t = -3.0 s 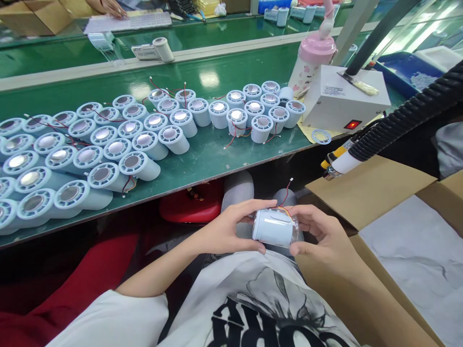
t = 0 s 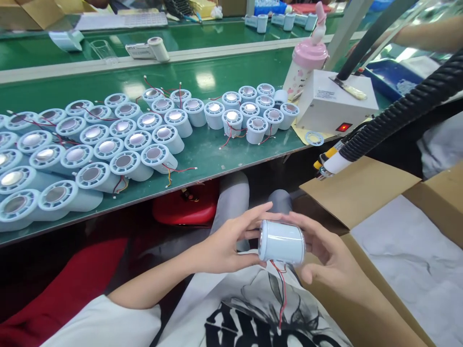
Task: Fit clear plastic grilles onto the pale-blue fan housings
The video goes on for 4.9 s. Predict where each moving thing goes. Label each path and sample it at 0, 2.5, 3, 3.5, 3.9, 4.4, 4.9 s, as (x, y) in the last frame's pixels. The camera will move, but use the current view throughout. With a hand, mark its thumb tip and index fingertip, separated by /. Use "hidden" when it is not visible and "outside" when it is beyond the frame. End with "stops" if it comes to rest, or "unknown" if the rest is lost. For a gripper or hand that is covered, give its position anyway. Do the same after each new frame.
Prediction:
white packing paper sheet: (412, 265) hidden outside hidden outside stops
thin clear plastic film: hidden (421, 260) (421, 260) (421, 260) (418, 260) (409, 254) (405, 253)

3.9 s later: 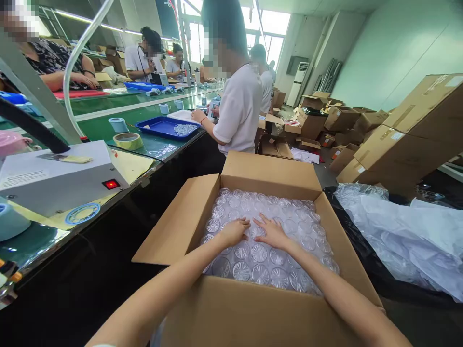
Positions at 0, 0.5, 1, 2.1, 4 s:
left hand: (252, 238)/(253, 229) (248, 217)/(246, 214) (244, 226)/(241, 226) (246, 212)/(243, 209) (250, 240)/(248, 234)
right hand: (257, 241)/(254, 223) (265, 217)/(266, 216) (258, 223)/(259, 218) (277, 209)/(278, 212) (281, 218)/(284, 222)

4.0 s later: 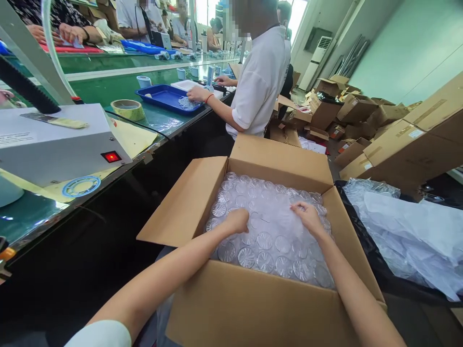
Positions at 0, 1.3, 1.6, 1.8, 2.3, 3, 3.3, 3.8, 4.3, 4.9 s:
thin clear plastic film: (271, 224) (280, 221) (272, 226) (270, 224) (270, 223) (279, 222) (284, 230) (276, 229) (274, 235) (272, 235)
left hand: (254, 225)/(251, 219) (260, 205)/(258, 204) (260, 216)/(258, 215) (261, 208)/(259, 210) (255, 197)/(254, 196) (247, 208)/(256, 207) (252, 243)/(248, 251) (265, 218)/(267, 222) (254, 209)/(260, 216) (251, 265)/(250, 263)

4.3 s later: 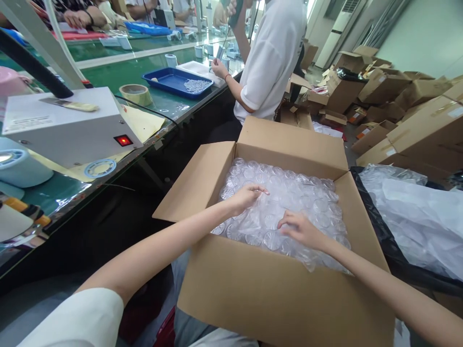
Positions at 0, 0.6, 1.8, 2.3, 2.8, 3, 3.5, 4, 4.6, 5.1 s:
thin clear plastic film: (279, 217) (277, 218) (304, 214) (299, 214) (286, 215) (273, 207) (258, 213) (262, 214) (262, 215) (282, 210)
left hand: (259, 192)/(265, 199) (256, 244)/(254, 242) (255, 228)/(252, 226) (266, 210)/(262, 214) (284, 197)/(279, 203) (268, 177)/(259, 188) (228, 211)/(234, 207) (240, 220)/(240, 214) (241, 208)/(246, 209) (225, 204)/(236, 205)

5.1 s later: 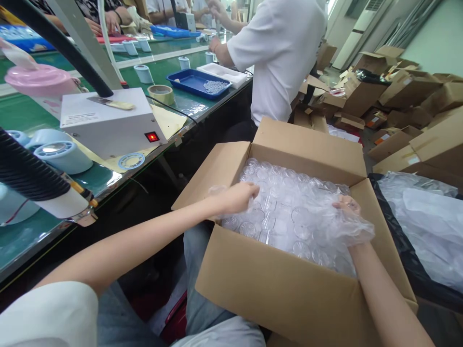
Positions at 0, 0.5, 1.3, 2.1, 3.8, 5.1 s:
thin clear plastic film: (297, 210) (277, 209) (269, 214) (264, 222) (274, 222) (266, 209)
left hand: (241, 200)/(251, 202) (259, 223)/(256, 216) (265, 220)/(257, 226) (251, 195)/(252, 206) (265, 209)/(261, 219) unknown
right hand: (335, 195)/(331, 202) (285, 193)/(284, 193) (281, 191)/(282, 197) (270, 216)/(268, 202) (276, 198)/(276, 199) (275, 190)/(277, 188)

